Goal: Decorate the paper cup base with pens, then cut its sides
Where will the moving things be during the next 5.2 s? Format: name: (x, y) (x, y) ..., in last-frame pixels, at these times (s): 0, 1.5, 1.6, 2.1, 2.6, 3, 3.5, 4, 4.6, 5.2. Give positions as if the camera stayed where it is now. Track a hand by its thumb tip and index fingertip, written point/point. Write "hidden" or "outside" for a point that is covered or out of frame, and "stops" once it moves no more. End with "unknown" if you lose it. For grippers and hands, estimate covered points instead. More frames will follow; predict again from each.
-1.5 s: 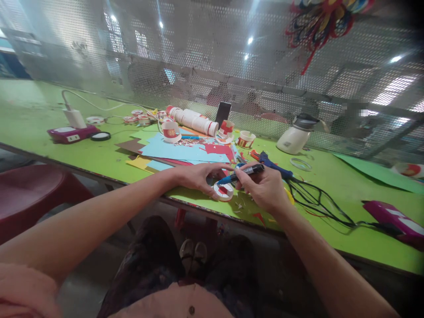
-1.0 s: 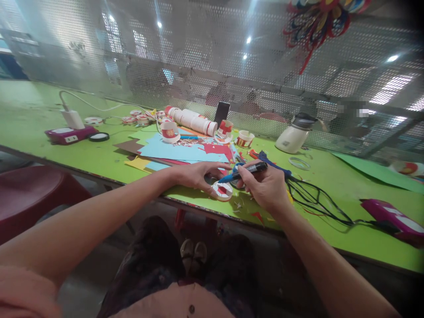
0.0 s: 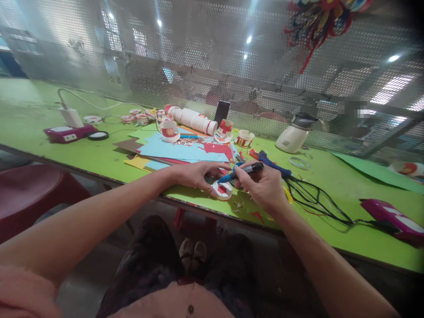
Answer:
right hand: (236, 169)/(238, 177) (237, 168)/(239, 175) (237, 168)/(240, 175) (236, 169)/(240, 176) (240, 167)/(241, 174) (239, 166)/(242, 175) (237, 167)/(241, 177) (234, 169)/(240, 179) (242, 163)/(245, 177) (241, 166)/(242, 173)

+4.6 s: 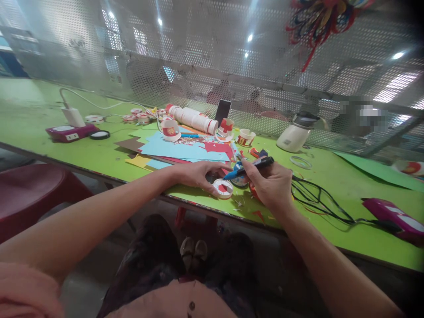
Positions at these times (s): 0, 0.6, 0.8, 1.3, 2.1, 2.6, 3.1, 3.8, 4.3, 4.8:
right hand: (243, 162)/(246, 176) (242, 165)/(243, 172) (243, 165)/(243, 172) (241, 166)/(241, 173) (239, 165)/(242, 180) (248, 161)/(248, 171) (241, 164)/(242, 172) (238, 167)/(240, 175) (232, 169)/(238, 177) (243, 161)/(245, 175)

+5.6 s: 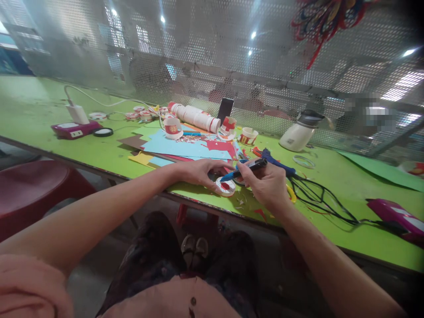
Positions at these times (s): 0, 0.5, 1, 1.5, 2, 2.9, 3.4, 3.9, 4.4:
black pen with blue tip: (244, 170) (244, 171) (246, 169) (249, 169) (254, 166) (247, 170) (246, 170) (245, 170) (253, 166)
right hand: (238, 165)/(241, 176) (238, 164)/(242, 177) (241, 161)/(244, 175) (243, 161)/(245, 176) (250, 158)/(250, 166) (242, 162)/(242, 173) (241, 162)/(242, 175) (240, 162)/(243, 178) (248, 159)/(247, 172)

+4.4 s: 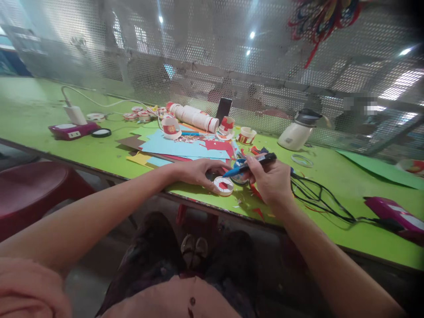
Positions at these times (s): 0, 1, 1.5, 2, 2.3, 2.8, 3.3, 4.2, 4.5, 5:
black pen with blue tip: (250, 165) (245, 169) (248, 168) (245, 168) (244, 169) (244, 170) (258, 162) (266, 157) (258, 158) (262, 156)
right hand: (245, 158)/(245, 171) (240, 162)/(241, 175) (243, 159)/(244, 172) (239, 160)/(240, 172) (238, 162)/(240, 175) (237, 163)/(241, 175) (256, 152)/(254, 162) (268, 147)/(265, 162) (251, 154)/(253, 168) (260, 148)/(260, 164)

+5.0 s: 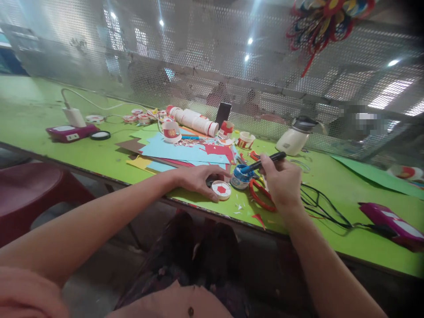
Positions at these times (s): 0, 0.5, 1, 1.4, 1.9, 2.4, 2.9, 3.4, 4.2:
black pen with blue tip: (262, 163) (261, 166) (241, 174) (239, 175) (238, 175) (238, 176) (245, 172) (240, 174) (239, 176)
right hand: (260, 155)/(260, 170) (264, 156)/(259, 164) (238, 170)/(238, 175) (235, 172)/(236, 176) (235, 172)/(235, 176) (235, 172)/(234, 178) (242, 167)/(240, 174) (238, 170)/(236, 178) (236, 171)/(235, 178)

